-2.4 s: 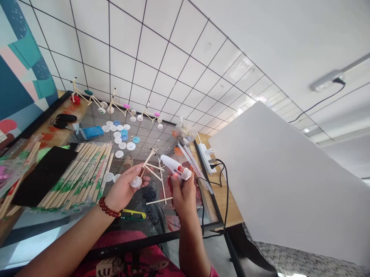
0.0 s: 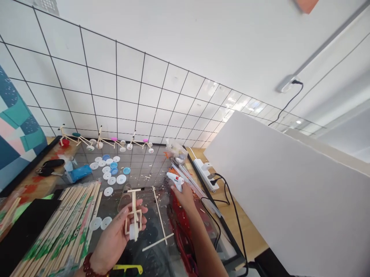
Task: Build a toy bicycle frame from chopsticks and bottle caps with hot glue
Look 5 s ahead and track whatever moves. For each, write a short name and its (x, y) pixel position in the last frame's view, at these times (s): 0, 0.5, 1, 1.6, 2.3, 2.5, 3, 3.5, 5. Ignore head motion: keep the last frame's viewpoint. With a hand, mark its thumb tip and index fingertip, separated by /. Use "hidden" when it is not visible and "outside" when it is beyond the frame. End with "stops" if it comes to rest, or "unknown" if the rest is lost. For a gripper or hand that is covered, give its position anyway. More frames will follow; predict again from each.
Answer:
white hot glue gun: (176, 181) (184, 191) (176, 200) stops
left hand: (128, 207)/(139, 201) (132, 209)/(137, 201) (134, 209)/(137, 203) (136, 212)/(139, 204) (134, 213)/(139, 206) stops
right hand: (173, 185)/(175, 181) (180, 196)/(178, 191) (176, 209)/(174, 202) (176, 210)/(173, 204) stops

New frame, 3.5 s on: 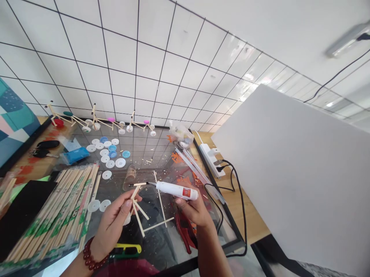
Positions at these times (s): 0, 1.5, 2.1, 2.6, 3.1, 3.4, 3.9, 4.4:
chopstick bicycle frame with bottle cap wheel: (135, 204) (133, 203) (128, 201) (127, 203) (131, 208) (138, 210) (140, 209) (135, 203)
white hot glue gun: (176, 192) (176, 191) (181, 176) (184, 170) stops
left hand: (130, 199)/(137, 192) (129, 199)/(135, 190) (125, 194)/(133, 189) (125, 198)/(134, 190) (130, 202)/(139, 194) (137, 204)/(145, 199) (139, 203)/(146, 199) (134, 199)/(141, 194)
right hand: (176, 199)/(174, 194) (176, 199)/(173, 193) (178, 183)/(178, 178) (181, 175)/(182, 169) (199, 182)/(197, 178) (167, 184)/(157, 180) (166, 188)/(154, 185) (166, 188)/(160, 183)

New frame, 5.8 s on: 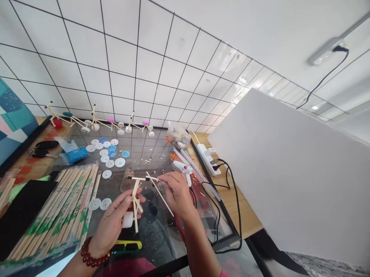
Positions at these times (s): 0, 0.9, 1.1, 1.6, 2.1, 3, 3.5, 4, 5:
chopstick bicycle frame with bottle cap wheel: (135, 202) (135, 202) (135, 202) (135, 201) (136, 203) (135, 197) (128, 191) (121, 186) (128, 187)
short chopstick piece: (157, 179) (157, 181) (156, 180) (157, 183) (159, 181) (156, 184) (145, 196) (145, 197) (144, 200)
right hand: (164, 181)/(156, 180) (165, 183)/(157, 182) (164, 183)/(158, 182) (167, 184)/(159, 186) (164, 183)/(159, 182) (160, 185)/(155, 184) (150, 196)/(148, 196) (150, 199)/(149, 198) (146, 205)/(148, 201)

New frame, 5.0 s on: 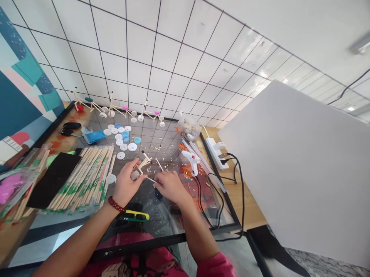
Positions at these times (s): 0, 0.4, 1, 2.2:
chopstick bicycle frame with bottle cap wheel: (140, 167) (138, 167) (139, 165) (108, 154)
left hand: (145, 173)/(140, 160) (144, 172)/(139, 159) (142, 171)/(139, 158) (121, 165)/(113, 150)
right hand: (154, 185)/(156, 182) (155, 185)/(157, 183) (155, 185)/(156, 183) (172, 187)/(171, 189)

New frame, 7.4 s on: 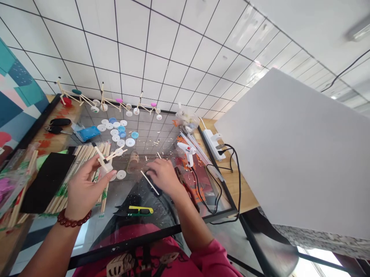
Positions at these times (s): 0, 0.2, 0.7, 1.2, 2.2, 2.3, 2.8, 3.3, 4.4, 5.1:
chopstick bicycle frame with bottle cap wheel: (106, 160) (102, 160) (83, 154) (123, 159) (135, 156) (135, 156) (123, 155) (98, 154) (131, 153) (132, 154)
short chopstick piece: (150, 182) (143, 173) (155, 170) (160, 174) (160, 174) (160, 174) (160, 174) (148, 159) (160, 173) (160, 173)
left hand: (115, 170)/(103, 154) (114, 170)/(102, 154) (103, 164)/(80, 147) (124, 170)/(118, 154) (136, 166)/(130, 152) (136, 166)/(130, 152) (129, 164)/(121, 149) (110, 165)/(100, 150) (135, 162)/(127, 147) (136, 162)/(131, 148)
right hand: (148, 172)/(146, 168) (140, 186)/(138, 182) (153, 178)/(152, 177) (141, 195)/(141, 194) (137, 202)/(139, 203) (137, 202)/(139, 204) (138, 199)/(140, 200) (149, 174)/(145, 166) (154, 200)/(149, 197) (155, 200)/(149, 197)

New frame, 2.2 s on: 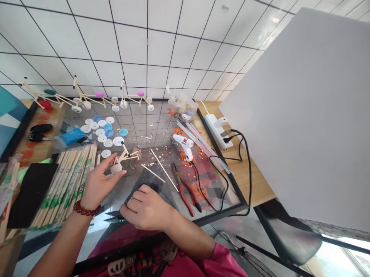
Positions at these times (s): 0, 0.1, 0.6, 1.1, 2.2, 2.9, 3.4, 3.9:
chopstick bicycle frame with bottle cap wheel: (123, 158) (123, 158) (105, 159) (69, 164) (117, 155) stops
short chopstick piece: (153, 173) (153, 173) (153, 173) (138, 159) (152, 173) stops
left hand: (124, 169)/(117, 153) (125, 169)/(117, 153) (113, 169)/(103, 152) (86, 175)/(74, 158) (122, 164)/(113, 149) stops
right hand: (124, 210)/(127, 210) (124, 211)/(128, 211) (127, 205)/(130, 206) (140, 175)/(135, 166) (148, 203)/(142, 201) stops

